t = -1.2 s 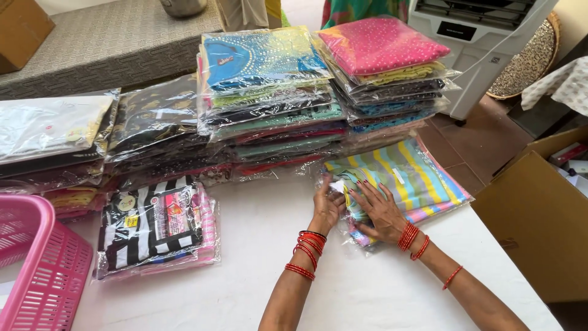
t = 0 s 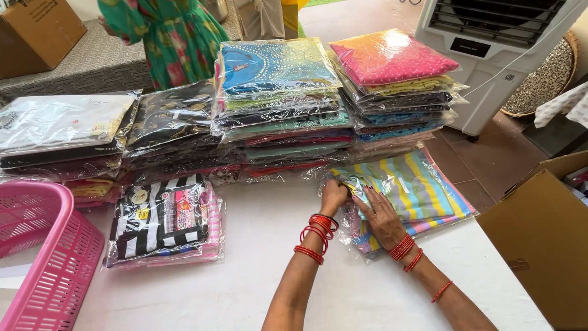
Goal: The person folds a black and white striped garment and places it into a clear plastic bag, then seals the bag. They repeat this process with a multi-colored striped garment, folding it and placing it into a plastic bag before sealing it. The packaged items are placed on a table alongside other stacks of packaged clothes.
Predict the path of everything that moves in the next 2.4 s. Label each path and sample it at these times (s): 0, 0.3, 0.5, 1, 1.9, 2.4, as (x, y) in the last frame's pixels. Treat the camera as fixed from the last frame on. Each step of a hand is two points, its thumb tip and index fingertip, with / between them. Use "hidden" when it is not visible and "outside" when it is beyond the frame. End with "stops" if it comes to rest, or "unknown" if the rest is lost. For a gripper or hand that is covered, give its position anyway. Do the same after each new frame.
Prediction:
yellow and teal striped garment in clear plastic bag: (397, 193) (401, 192) (397, 192) (394, 192) (394, 193) (385, 195)
left hand: (344, 186)/(344, 184) (337, 166)/(344, 176) (347, 169)/(341, 174) (339, 173)/(332, 171) (381, 188)/(373, 173) (378, 186)/(363, 165)
right hand: (369, 211)/(354, 196) (362, 216)/(347, 211) (361, 223)/(359, 219) (354, 235)/(345, 225) (360, 230)/(354, 223) (398, 177)/(400, 159)

